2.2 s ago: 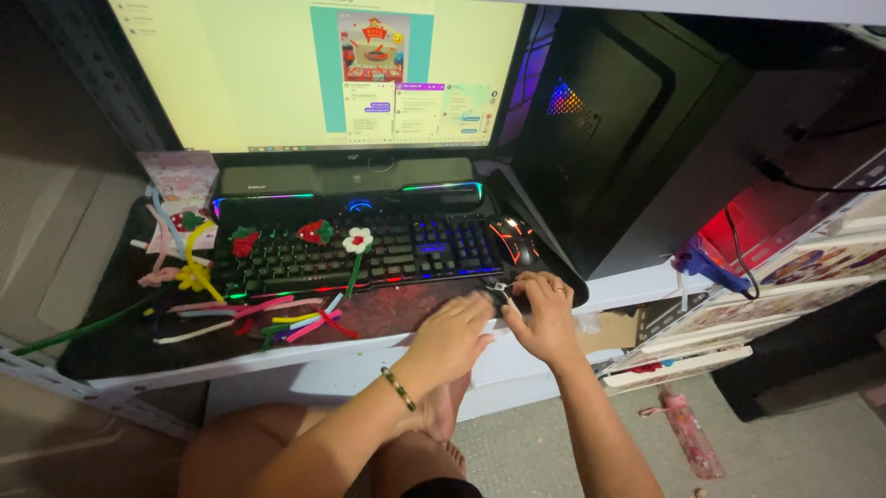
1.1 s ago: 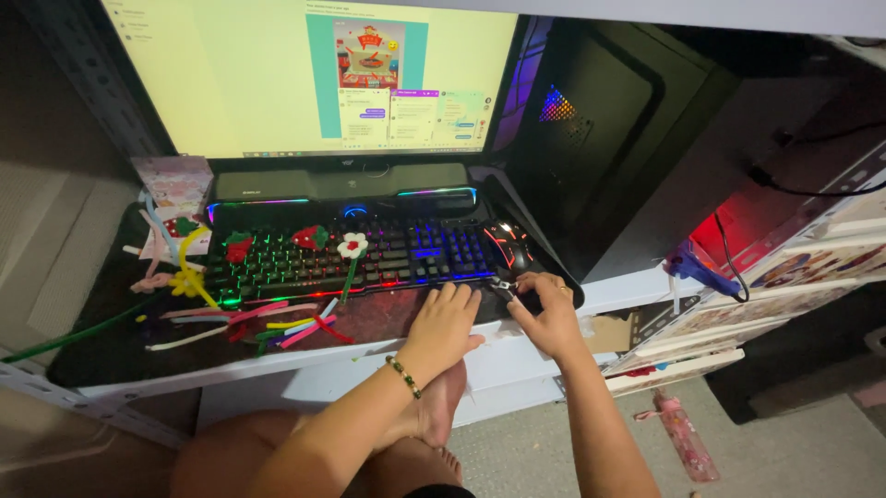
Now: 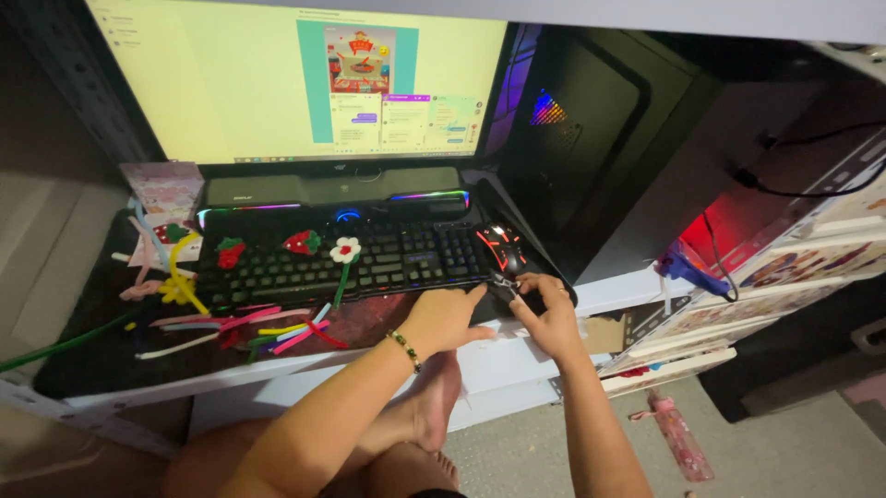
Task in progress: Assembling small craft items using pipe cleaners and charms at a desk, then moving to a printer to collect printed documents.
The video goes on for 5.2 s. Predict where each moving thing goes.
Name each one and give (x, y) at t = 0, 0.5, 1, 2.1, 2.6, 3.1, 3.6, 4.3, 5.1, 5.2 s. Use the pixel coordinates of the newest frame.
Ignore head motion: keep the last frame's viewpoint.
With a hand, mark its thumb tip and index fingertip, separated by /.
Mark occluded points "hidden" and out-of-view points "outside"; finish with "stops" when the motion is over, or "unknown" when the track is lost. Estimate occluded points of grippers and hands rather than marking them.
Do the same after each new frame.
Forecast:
small pink-handled cutting pliers: (511, 288) (513, 289) (511, 291) (508, 293) (506, 296) (505, 295) (498, 302) (491, 307) stops
left hand: (492, 333)/(478, 289) (484, 338)/(470, 291) (481, 341)/(466, 293) (476, 344)/(472, 295) (477, 347)/(472, 292) (477, 351)/(467, 292) (477, 341)/(465, 324) (469, 344)/(460, 327) stops
right hand: (512, 304)/(521, 295) (512, 306)/(522, 298) (509, 309)/(521, 300) (506, 311)/(517, 300) (505, 311)/(517, 300) (505, 311)/(515, 300) (500, 317)/(504, 295) (491, 321)/(495, 306) stops

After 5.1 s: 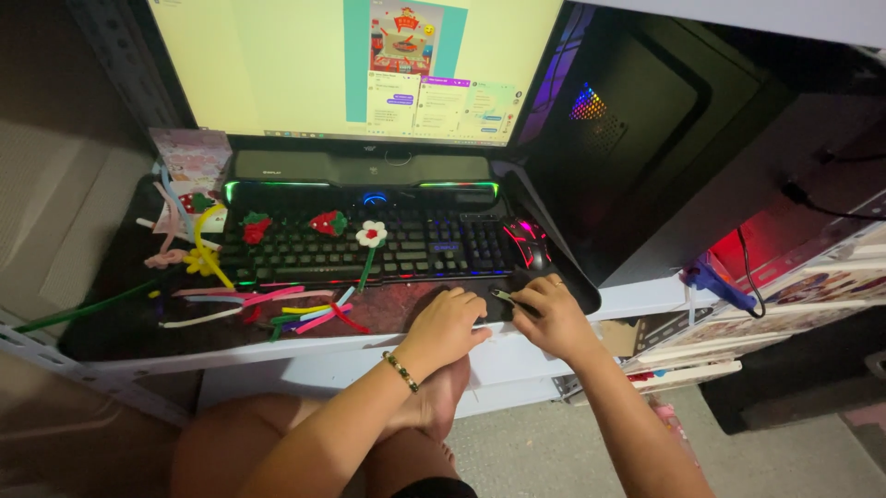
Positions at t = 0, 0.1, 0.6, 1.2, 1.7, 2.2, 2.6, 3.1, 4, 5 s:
small pink-handled cutting pliers: (509, 299) (510, 299) (525, 290) (519, 304) (528, 296) (528, 296) (524, 294) (514, 301) (515, 300) (527, 301)
left hand: (487, 334)/(481, 318) (487, 333)/(480, 319) (486, 334)/(478, 319) (487, 296)/(489, 289) (494, 289)/(486, 284) (492, 285)/(489, 285) (476, 311)/(467, 303) (478, 322)/(469, 322) (479, 322)/(469, 322) (496, 287)/(492, 288)
right hand: (512, 313)/(513, 303) (513, 311)/(514, 304) (527, 302)/(530, 295) (524, 323)/(533, 316) (531, 316)/(546, 318) (533, 310)/(537, 309) (526, 305)/(537, 306) (516, 314)/(519, 298) (521, 311)/(519, 302) (531, 308)/(544, 318)

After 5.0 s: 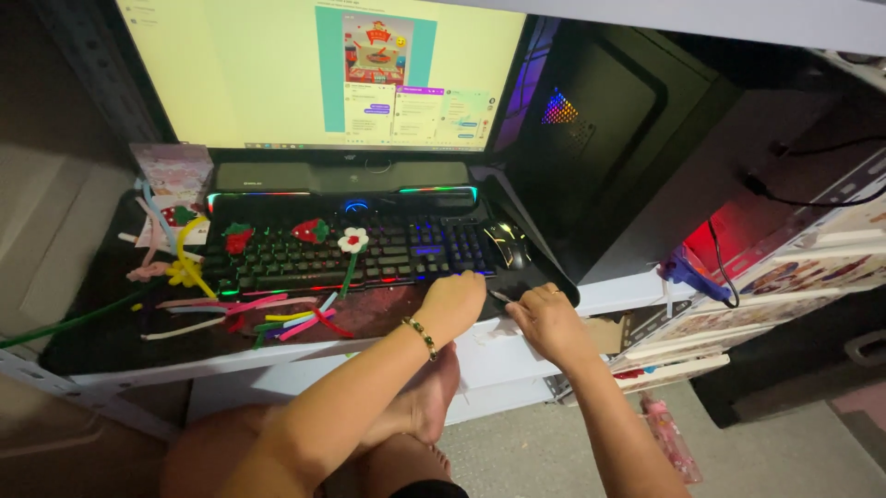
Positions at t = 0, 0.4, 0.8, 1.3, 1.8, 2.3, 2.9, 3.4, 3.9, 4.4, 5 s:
small pink-handled cutting pliers: (505, 300) (507, 297) (514, 296) (535, 287) (537, 287) stops
left hand: (476, 289)/(473, 290) (475, 314)/(471, 307) (480, 344)/(461, 350) (466, 350)/(464, 325) (485, 322)/(477, 328) (469, 407)/(485, 389) (405, 322)/(406, 304) (443, 345)/(431, 346) (425, 372)/(427, 326) (429, 351)/(403, 307) (452, 390)/(454, 383)
right hand: (509, 307)/(523, 317) (508, 303)/(522, 314) (515, 305)/(526, 316) (542, 292)/(541, 316) (545, 291)/(541, 317) (548, 291)/(538, 306) (548, 289)/(540, 312) (548, 291)/(542, 314) (553, 293)/(546, 306) stops

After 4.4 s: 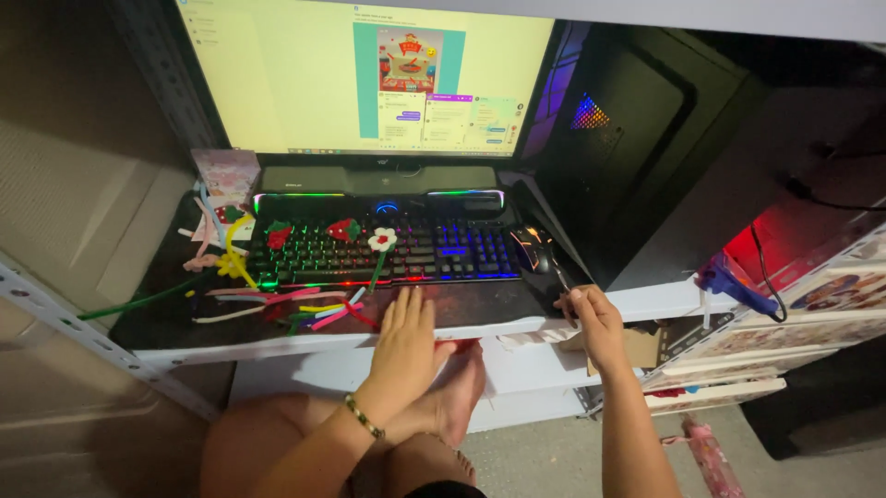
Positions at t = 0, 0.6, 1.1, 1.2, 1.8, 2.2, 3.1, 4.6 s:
small pink-handled cutting pliers: (565, 285) (566, 283) (563, 285) (563, 282) (563, 283) (564, 281) (554, 285) (542, 291)
left hand: (452, 345)/(428, 301) (472, 381)/(474, 375) (510, 335)/(511, 297) (508, 340)/(513, 294) (506, 334)/(515, 301) (507, 340)/(515, 304) (515, 338)/(517, 287) (506, 336)/(513, 303)
right hand: (576, 294)/(567, 307) (579, 292)/(568, 303) (575, 292)/(566, 315) (576, 292)/(569, 315) (574, 291)/(565, 311) (575, 288)/(566, 308) (565, 285)/(566, 312) (546, 302)/(557, 312)

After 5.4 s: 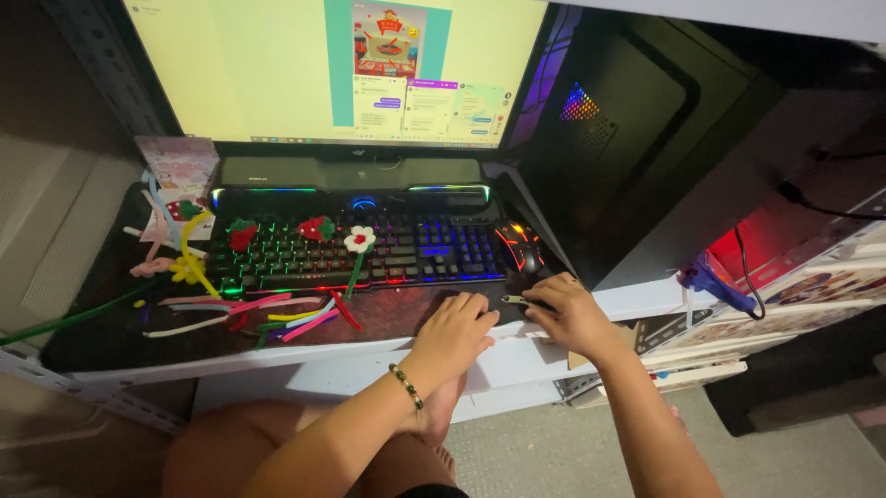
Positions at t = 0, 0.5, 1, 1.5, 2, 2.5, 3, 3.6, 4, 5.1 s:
small pink-handled cutting pliers: (522, 300) (527, 301) (528, 296) (525, 297) (526, 297) (523, 295) (507, 351) (488, 383) (487, 390) (524, 291)
left hand: (491, 341)/(491, 320) (491, 341)/(493, 320) (490, 341)/(494, 319) (490, 341)/(494, 320) (491, 339)/(494, 319) (491, 339)/(493, 320) (487, 340)/(495, 324) (487, 364)/(489, 363) (460, 350)/(473, 351) (501, 319)/(479, 328)
right hand: (528, 313)/(526, 300) (529, 312)/(530, 298) (534, 307)/(531, 293) (530, 307)/(529, 298) (534, 308)/(530, 296) (527, 307)/(525, 295) (515, 351)/(508, 342) (494, 391)/(500, 377) (494, 398)/(500, 391) (507, 332)/(539, 288)

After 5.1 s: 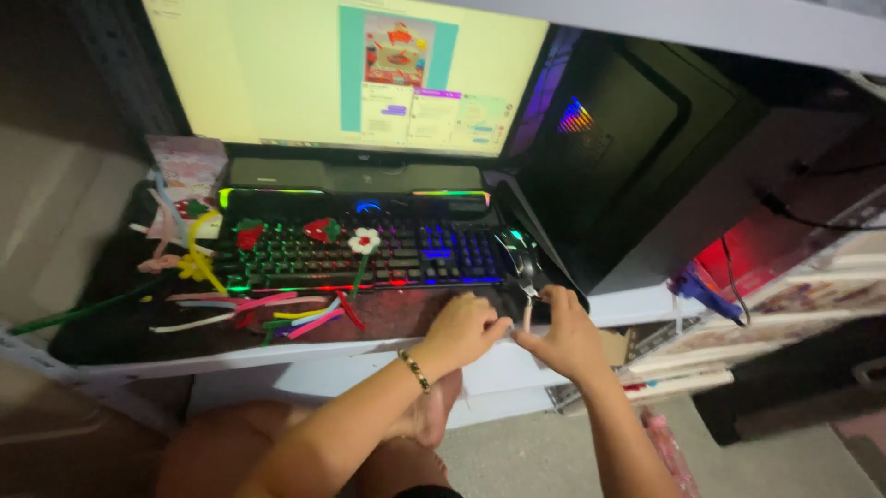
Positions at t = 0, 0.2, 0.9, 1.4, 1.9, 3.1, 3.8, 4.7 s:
left hand: (508, 324)/(486, 332) (507, 349)/(493, 305) (511, 347)/(496, 306) (510, 355)/(496, 304) (505, 354)/(497, 308) (498, 344)/(498, 323) (497, 345)/(493, 330) (508, 341)/(491, 298)
right hand: (513, 337)/(544, 295) (519, 331)/(547, 288) (511, 317)/(549, 285) (509, 328)/(548, 292) (512, 321)/(549, 287) (530, 332)/(532, 296) (520, 323)/(520, 300) (531, 323)/(547, 322)

